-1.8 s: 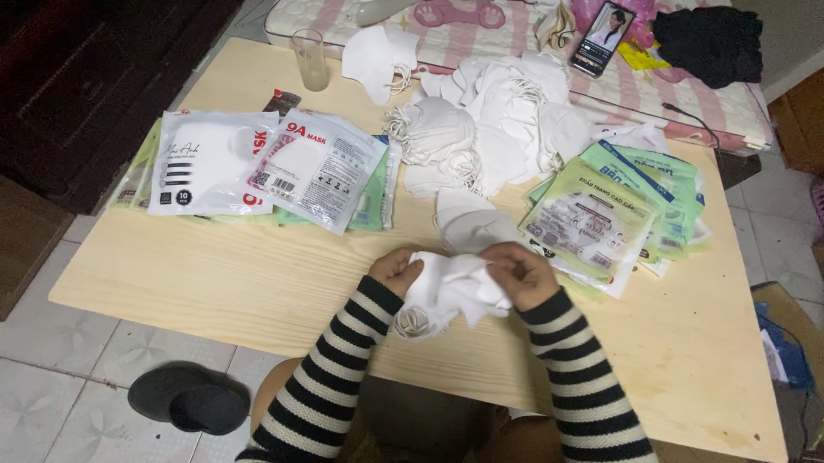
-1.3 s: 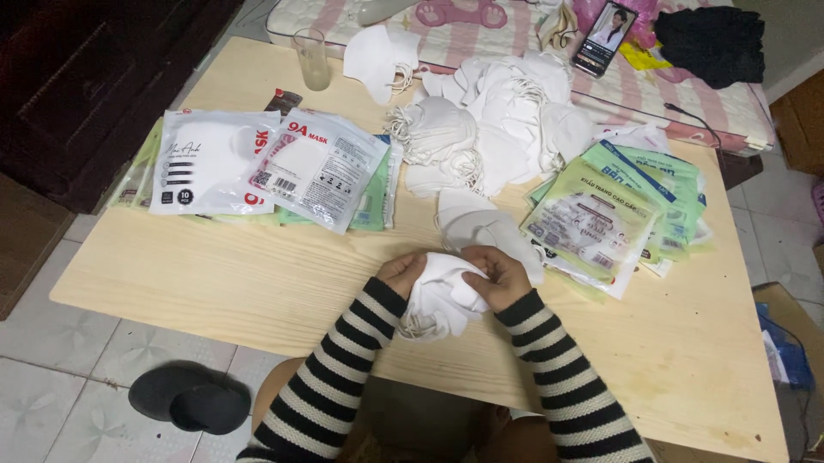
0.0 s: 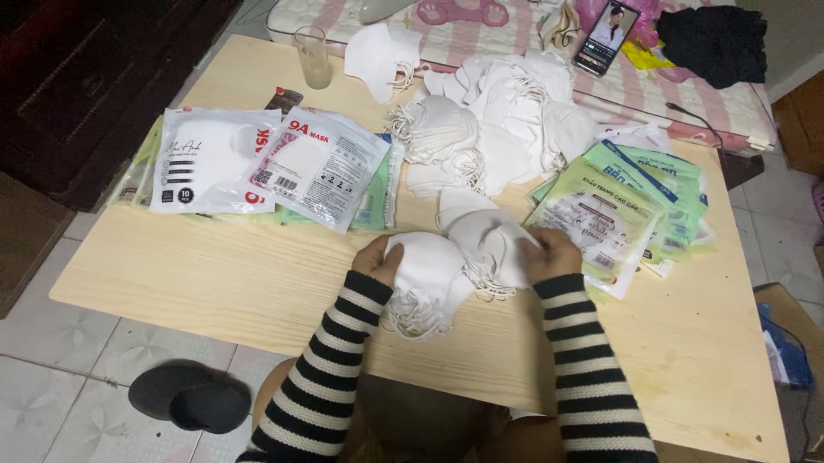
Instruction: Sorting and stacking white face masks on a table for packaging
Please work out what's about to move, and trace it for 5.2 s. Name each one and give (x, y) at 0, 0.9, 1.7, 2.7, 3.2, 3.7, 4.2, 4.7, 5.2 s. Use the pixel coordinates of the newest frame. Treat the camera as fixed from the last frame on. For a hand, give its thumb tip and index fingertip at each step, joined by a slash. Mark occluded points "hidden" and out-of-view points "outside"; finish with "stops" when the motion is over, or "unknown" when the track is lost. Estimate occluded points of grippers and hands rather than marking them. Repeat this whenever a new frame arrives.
stack of white face masks: (425, 268) (445, 297) (439, 276) (431, 273) (431, 272) (429, 270) (429, 270) (430, 276) (442, 283)
white face mask: hidden (485, 236) (485, 236) (495, 257) (494, 272) (494, 272) (496, 268) (464, 273) hidden
left hand: (395, 240)/(404, 237) (440, 266)/(448, 265) (411, 248)/(420, 247) (403, 245)/(412, 244) (401, 245)/(409, 243) (399, 243)/(409, 243) (400, 243)/(408, 240) (413, 247)/(422, 242) (425, 253)/(431, 254)
right hand: (519, 242)/(527, 233) (453, 272)/(457, 263) (496, 257)/(503, 234) (510, 265)/(543, 214) (508, 271)/(518, 249) (512, 254)/(519, 236) (505, 250)/(514, 241) (478, 258)/(485, 251) (465, 262)/(471, 259)

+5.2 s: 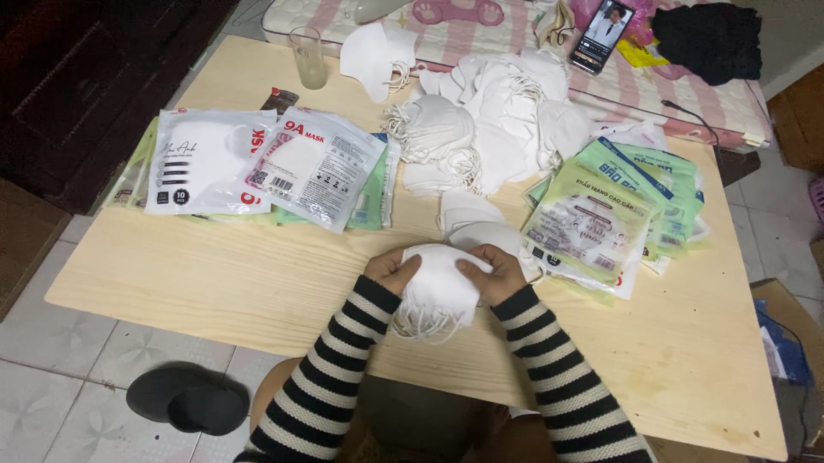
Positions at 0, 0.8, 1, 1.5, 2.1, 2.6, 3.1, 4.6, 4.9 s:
stack of white face masks: (438, 282) (439, 285) (439, 284) (436, 283) (420, 277) (428, 280) (432, 281) (417, 245) (429, 264)
white face mask: (487, 238) (487, 238) (487, 238) (483, 244) (476, 272) (444, 295) hidden hidden hidden
left hand: (421, 252)/(427, 253) (419, 254)/(425, 257) (417, 254)/(423, 256) (413, 252)/(419, 253) (409, 249)/(416, 249) (403, 244)/(413, 251) (418, 246)/(425, 250) (387, 234)/(391, 232) (405, 246)/(406, 242)
right hand: (461, 261)/(467, 258) (490, 260)/(504, 239) (488, 259)/(499, 244) (501, 256)/(503, 248) (506, 252)/(498, 237) (463, 270)/(459, 262) (452, 270)/(454, 260) (490, 257)/(497, 238) (489, 258)/(492, 247)

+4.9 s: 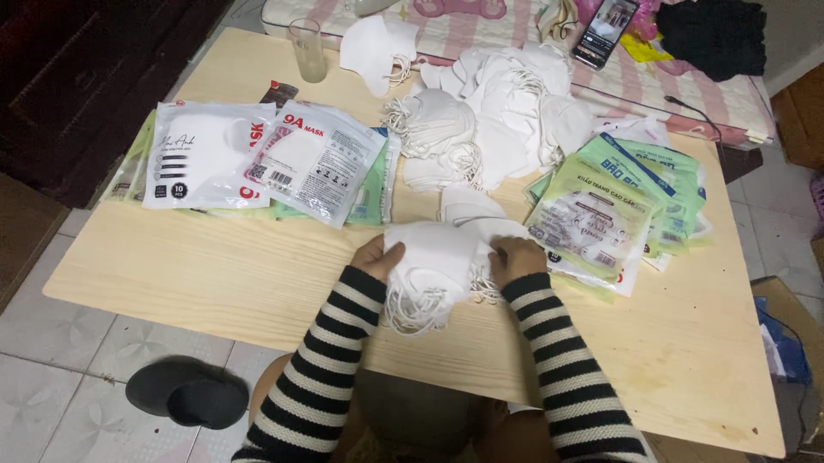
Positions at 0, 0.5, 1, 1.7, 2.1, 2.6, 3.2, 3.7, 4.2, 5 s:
stack of white face masks: (429, 258) (435, 270) (432, 274) (435, 293) (435, 287) (430, 270) (438, 273) (441, 281) (440, 282) (418, 245)
left hand: (405, 240)/(406, 236) (416, 251)/(427, 243) (415, 248)/(419, 247) (415, 271)/(411, 274) (417, 255)/(421, 252) (400, 239)/(411, 232) (416, 240)/(431, 235) (424, 250)/(437, 249) (426, 247)/(442, 245) (384, 225)/(390, 215)
right hand: (489, 254)/(492, 242) (513, 247)/(512, 234) (467, 266)/(469, 255) (500, 255)/(500, 244) (499, 255)/(502, 249) (512, 250)/(508, 247) (448, 274)/(459, 244) (460, 258)/(460, 246) (460, 258)/(464, 254) (493, 239)/(497, 225)

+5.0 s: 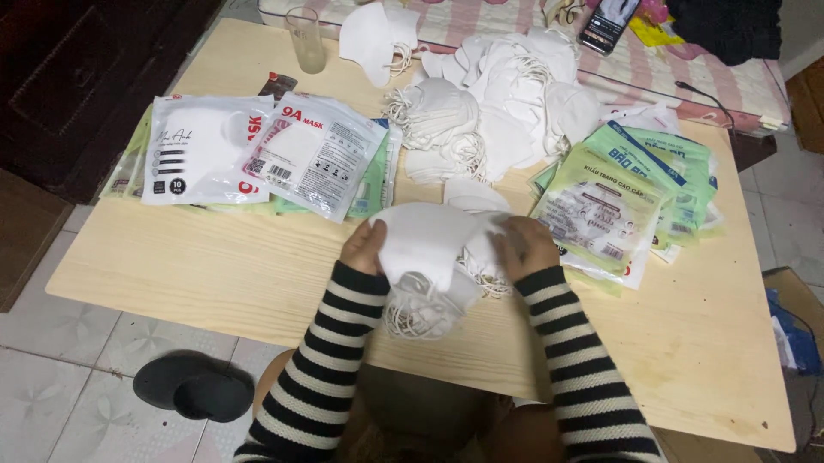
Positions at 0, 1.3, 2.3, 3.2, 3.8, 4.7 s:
stack of white face masks: (420, 242) (416, 248) (411, 233) (406, 236) (443, 255) (440, 276)
left hand: (385, 222)/(391, 211) (389, 227)/(400, 219) (371, 219)/(380, 213) (380, 222)/(386, 215) (402, 234)/(414, 225) (416, 243)/(433, 243)
right hand: (497, 234)/(501, 220) (492, 230)/(503, 226) (499, 246)/(524, 213) (536, 224)/(549, 205) (479, 243)/(488, 236) (444, 263)/(455, 236)

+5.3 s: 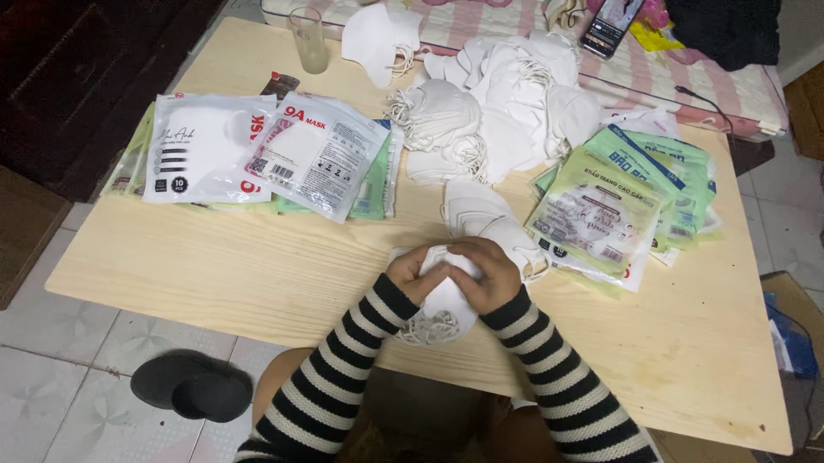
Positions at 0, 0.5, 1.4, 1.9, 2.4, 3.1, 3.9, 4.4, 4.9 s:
stack of white face masks: (442, 282) (413, 229) (420, 240) (431, 262) (446, 286) (449, 286) (458, 300) (457, 294) (419, 236)
left hand: (442, 259)/(450, 254) (375, 220)/(377, 203) (391, 225)/(393, 214) (425, 239)/(436, 233) (441, 257)/(453, 252) (443, 253)/(454, 250) (447, 262)/(454, 277) (447, 256)/(458, 269) (391, 223)/(390, 228)
right hand: (446, 268)/(450, 248) (495, 250)/(511, 224) (516, 233)/(524, 225) (449, 269)/(450, 236) (455, 272)/(465, 260) (462, 281)/(472, 274) (467, 287)/(468, 282) (462, 274)/(470, 267) (503, 240)/(506, 231)

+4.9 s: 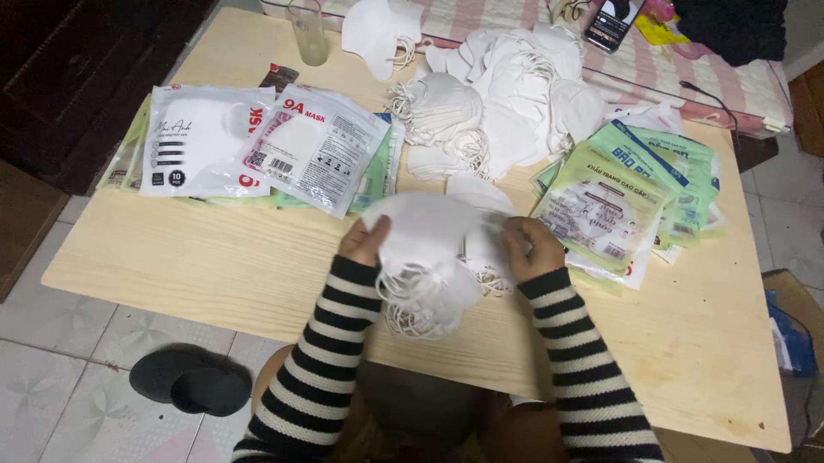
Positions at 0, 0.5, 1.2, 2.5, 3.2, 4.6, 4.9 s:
stack of white face masks: (420, 230) (412, 227) (411, 229) (446, 260) (413, 228) (414, 233) (416, 236)
white face mask: hidden (488, 238) (488, 237) (460, 268) hidden hidden hidden
left hand: (392, 217)/(390, 222) (380, 211)/(380, 207) (380, 210)/(383, 207) (426, 240)/(434, 223) (389, 214)/(388, 210) (392, 221)/(392, 207) (400, 223)/(399, 207)
right hand: (505, 235)/(507, 226) (490, 249)/(512, 217) (494, 253)/(516, 221) (475, 244)/(480, 240) (494, 246)/(517, 219) (518, 230)/(526, 224) (509, 227)/(513, 224)

